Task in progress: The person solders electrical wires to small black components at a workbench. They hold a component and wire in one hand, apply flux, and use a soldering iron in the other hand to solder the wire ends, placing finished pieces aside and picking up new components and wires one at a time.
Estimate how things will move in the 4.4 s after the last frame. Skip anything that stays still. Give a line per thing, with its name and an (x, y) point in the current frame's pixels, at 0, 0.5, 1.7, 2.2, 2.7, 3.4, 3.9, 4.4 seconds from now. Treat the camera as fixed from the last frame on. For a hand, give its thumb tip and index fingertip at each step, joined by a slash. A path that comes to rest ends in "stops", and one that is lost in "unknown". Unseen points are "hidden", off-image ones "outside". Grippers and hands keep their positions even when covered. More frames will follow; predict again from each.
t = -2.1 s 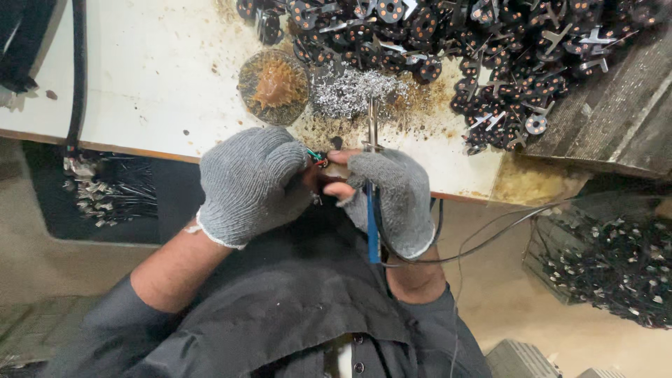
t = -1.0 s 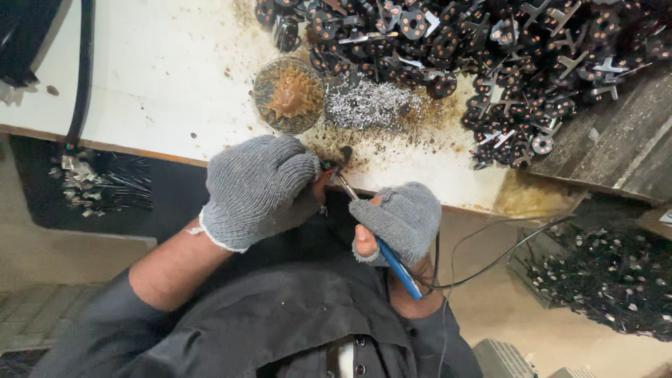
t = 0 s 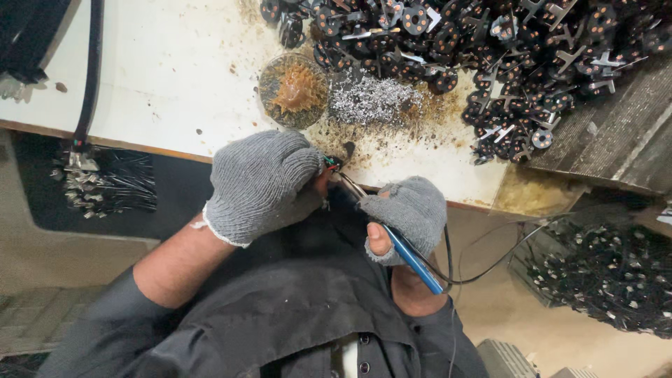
blue-handled soldering iron: (386, 228) (386, 231) (384, 232) (409, 218) (498, 140) (461, 185) (393, 193) (387, 194)
round black component with copper contacts: hidden hidden hidden hidden hidden (415, 128) (347, 165) (345, 165)
right hand: (362, 222)/(365, 204) (358, 224)/(360, 205) (360, 223)/(362, 204) (384, 224)/(390, 186) (432, 113)/(505, 106) (410, 152)/(448, 150) (353, 172)/(379, 166) (347, 170)/(358, 169)

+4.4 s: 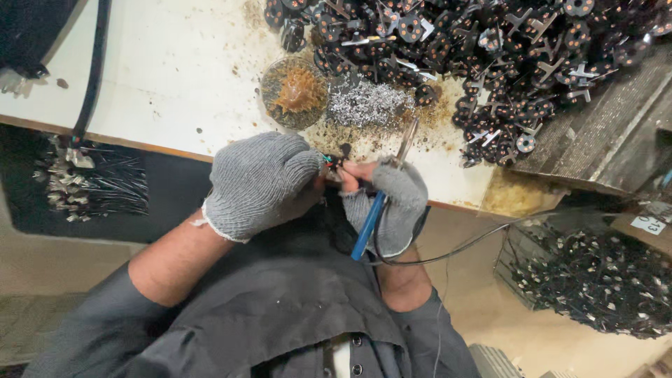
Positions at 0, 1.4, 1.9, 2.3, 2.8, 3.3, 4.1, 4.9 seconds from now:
blue-handled soldering iron: (381, 194) (400, 192) (400, 190) (388, 198) (389, 199) (397, 202) (387, 192) (380, 219)
black cable with red and green wires: (324, 163) (273, 187) hidden hidden hidden hidden hidden hidden
round black component with copper contacts: (341, 166) (350, 163) (347, 164) (335, 180) (334, 178) (334, 180) (327, 184) (335, 164)
left hand: (318, 181)/(308, 173) (246, 202)/(250, 184) (384, 134)/(381, 124) (322, 197)/(315, 185) (328, 198)/(329, 172) (320, 196)/(320, 179) (311, 193)/(310, 189) (324, 191)/(331, 181)
right hand: (343, 171)/(354, 169) (353, 172)/(390, 169) (354, 167)/(369, 169) (343, 187)/(348, 184) (341, 181)/(349, 178) (346, 190)/(384, 180) (332, 189)/(348, 185) (349, 222)/(362, 197)

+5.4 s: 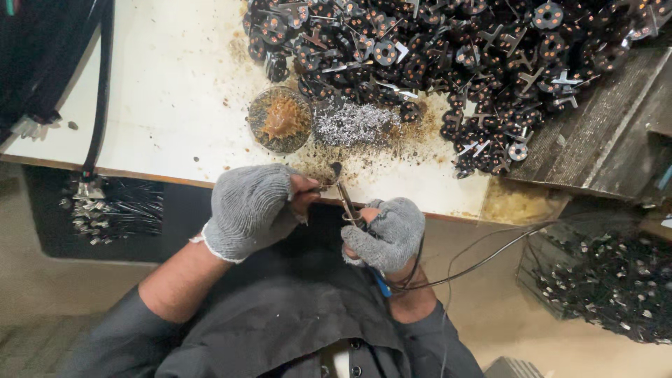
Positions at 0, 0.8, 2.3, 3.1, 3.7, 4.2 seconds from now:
blue-handled soldering iron: (362, 234) (405, 228) (401, 214) (394, 216) (423, 225) (378, 200)
round black component with copper contacts: (321, 184) (330, 172) stops
black cable with red and green wires: (105, 82) (105, 82) (318, 206) (309, 206) (266, 216) (223, 129)
left hand: (313, 198)/(308, 188) (323, 193)/(308, 199) (297, 239)/(295, 225) (309, 223)/(311, 213) (280, 190)/(261, 199) (256, 143)/(245, 138)
right hand: (342, 235)/(354, 238) (373, 225)/(381, 208) (336, 205)/(361, 199) (329, 222)/(358, 205) (367, 197)/(391, 193) (332, 192)/(357, 181)

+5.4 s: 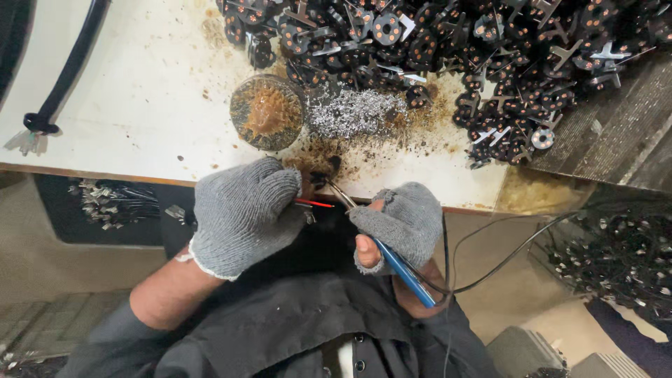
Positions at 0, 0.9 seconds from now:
left hand: (300, 206)/(293, 196) (308, 192)/(294, 195)

